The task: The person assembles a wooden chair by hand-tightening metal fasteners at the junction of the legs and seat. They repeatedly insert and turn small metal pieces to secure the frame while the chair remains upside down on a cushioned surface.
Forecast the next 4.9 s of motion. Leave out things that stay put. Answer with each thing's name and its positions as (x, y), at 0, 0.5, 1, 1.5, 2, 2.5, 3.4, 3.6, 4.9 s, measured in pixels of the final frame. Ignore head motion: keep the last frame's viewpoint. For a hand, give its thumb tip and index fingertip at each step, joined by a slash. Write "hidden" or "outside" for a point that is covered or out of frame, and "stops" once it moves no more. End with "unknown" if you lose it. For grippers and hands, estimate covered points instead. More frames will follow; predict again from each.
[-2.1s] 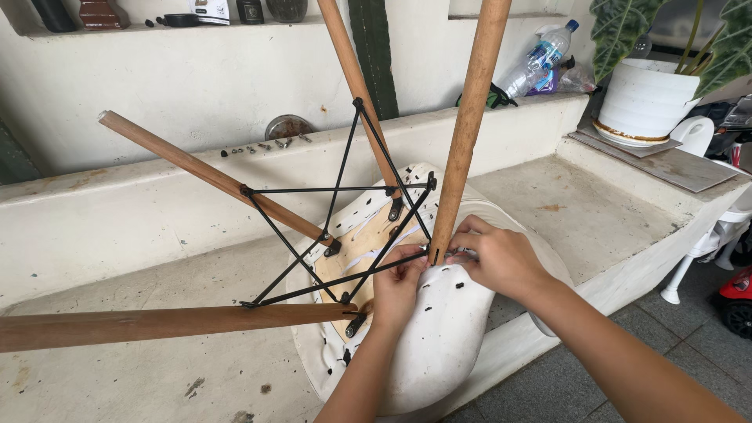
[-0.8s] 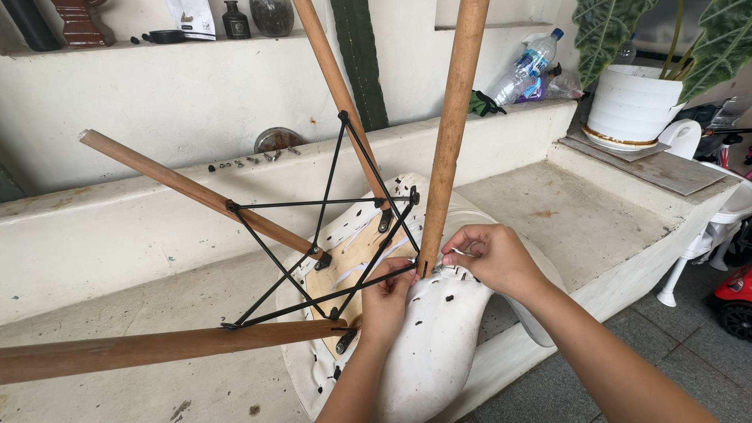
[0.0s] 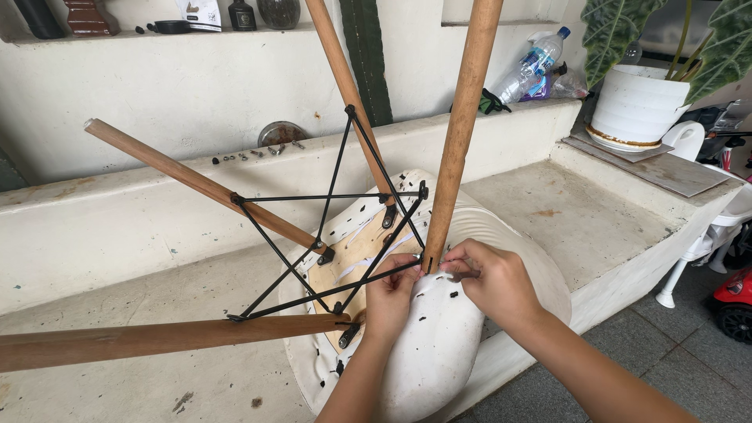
small silver open-ended wrench: (461, 274) (465, 262) (457, 234) (462, 227) (457, 256) (459, 245) (458, 224) (459, 225) hidden
right hand: (465, 271)/(450, 261) (454, 268)/(450, 257) (444, 243)/(445, 235) (448, 255)/(459, 248) (453, 268)/(449, 259) (453, 259)/(441, 251) (453, 251)/(449, 237) stops

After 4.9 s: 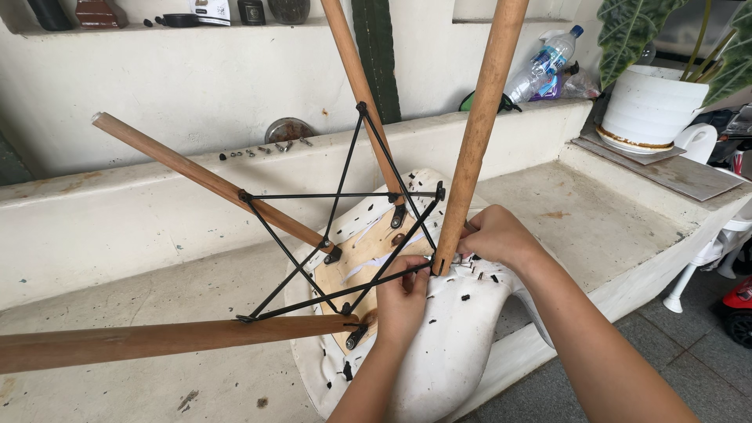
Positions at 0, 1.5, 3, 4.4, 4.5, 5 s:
small silver open-ended wrench: hidden (481, 251) (479, 285) (482, 225) (479, 226) (471, 228)
left hand: (428, 268)/(426, 264) (426, 269)/(426, 261) (443, 273)/(430, 267) (426, 269)/(428, 253) (425, 265)/(428, 252) (425, 261)/(430, 260)
right hand: (459, 249)/(460, 243) (472, 253)/(470, 250) (470, 269)/(463, 258) (458, 244)/(464, 245) stops

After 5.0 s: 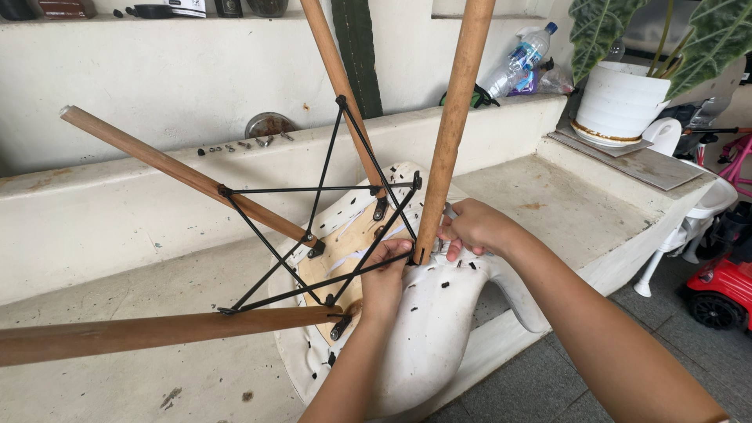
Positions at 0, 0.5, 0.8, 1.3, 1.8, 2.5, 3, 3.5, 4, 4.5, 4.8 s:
small silver open-ended wrench: (450, 214) (456, 211) (451, 207) (450, 209) (456, 223) (444, 269) (447, 247) (442, 254) (454, 249) (443, 248) (432, 293)
left hand: (407, 248)/(411, 246) (409, 249)/(409, 239) (409, 249)/(411, 240) (408, 251)/(409, 242) (409, 251)/(410, 243) (410, 250)/(412, 240) (410, 252)/(412, 241) (412, 251)/(413, 242) (405, 254)/(400, 250) (403, 279)/(411, 294) (402, 283)/(410, 295)
right hand: (441, 230)/(446, 232) (439, 219)/(446, 227) (438, 222)/(446, 236) (436, 223)/(447, 238) (441, 235)/(447, 239) (436, 276)/(439, 273) (433, 282)/(448, 255) (436, 261)/(444, 256) (448, 251)/(456, 256) (452, 257)/(435, 248) (432, 269)/(423, 277)

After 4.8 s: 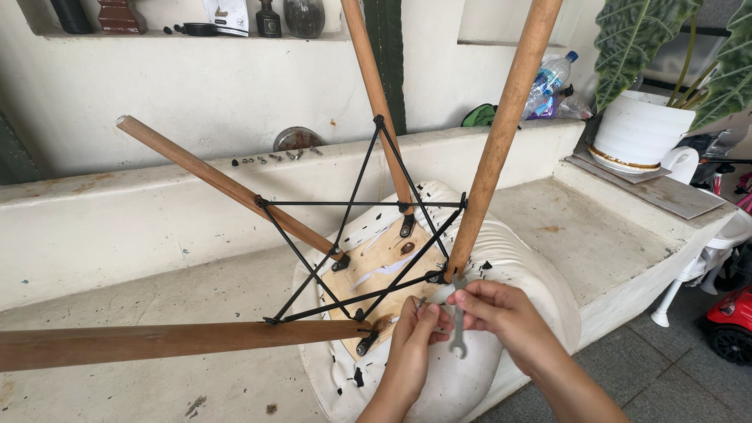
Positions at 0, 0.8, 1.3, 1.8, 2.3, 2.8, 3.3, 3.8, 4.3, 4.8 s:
small silver open-ended wrench: (458, 317) (434, 306) (420, 299) (421, 287) (420, 296) (418, 304) (415, 312) (417, 316) (410, 309) (396, 305)
small silver hex key: (421, 302) (462, 282) (488, 268) (500, 248) stops
left hand: (430, 305)/(436, 318) (421, 353)/(424, 339) (411, 311)/(416, 314) (419, 293)/(419, 287) (409, 286)/(414, 284) (406, 294)/(413, 296) (428, 291)/(422, 303) (433, 294)/(427, 307) (426, 294)/(423, 298) (412, 287)/(415, 290)
right hand: (460, 293)/(449, 301) (445, 339)/(433, 332) (491, 262)/(482, 242) (504, 256)/(488, 246) (502, 257)/(488, 248) (500, 257)/(487, 249) stops

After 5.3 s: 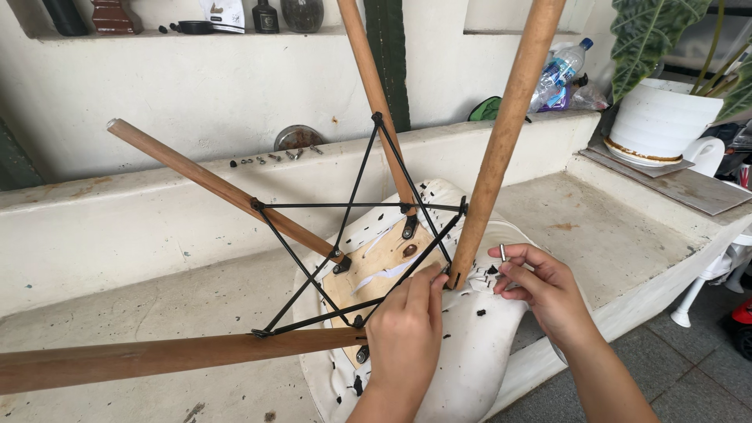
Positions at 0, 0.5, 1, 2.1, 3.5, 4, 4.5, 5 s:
small silver open-ended wrench: (393, 272) (387, 221) (420, 244) (438, 252) (445, 253) (443, 249) (449, 251) (452, 255)
small silver hex key: (503, 254) (496, 258) (495, 260) (497, 262) (476, 271) (482, 272) (475, 271) (474, 272)
left hand: (439, 280)/(433, 272) (370, 204)/(365, 210) (416, 227)/(408, 228) (458, 240)/(445, 247) (454, 236)/(446, 244) (449, 231)/(445, 242) (460, 232)/(448, 246) (454, 263)/(450, 252)
right hand: (505, 265)/(492, 255) (499, 268)/(488, 259) (500, 267)/(489, 261) (500, 269)/(488, 260) (476, 283)/(478, 278) stops

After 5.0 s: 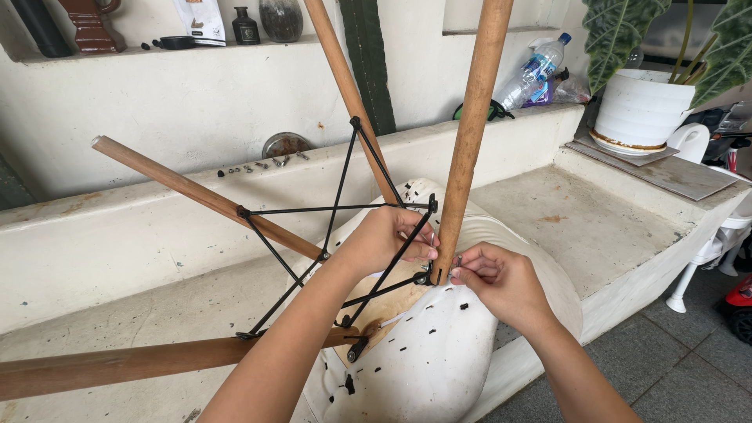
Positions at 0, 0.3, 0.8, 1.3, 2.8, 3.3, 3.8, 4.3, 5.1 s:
small silver hex key: (456, 266) (454, 267) (455, 268) (456, 268) (454, 279) (462, 275) (456, 277) (455, 283) (461, 275)
left hand: (433, 257)/(429, 247) (436, 251)/(432, 245) (434, 249)/(422, 255) (432, 249)/(423, 256) (440, 234)/(434, 244) (443, 232)/(439, 242) (442, 230)/(439, 242) (440, 228)/(439, 239) (436, 226)/(436, 238)
right hand: (457, 273)/(458, 269) (456, 273)/(458, 268) (457, 275)/(457, 272) (461, 268)/(461, 264) (443, 302)/(440, 302) (463, 291)/(471, 273) (463, 291)/(459, 287) (461, 303)/(457, 306) (469, 284)/(470, 282)

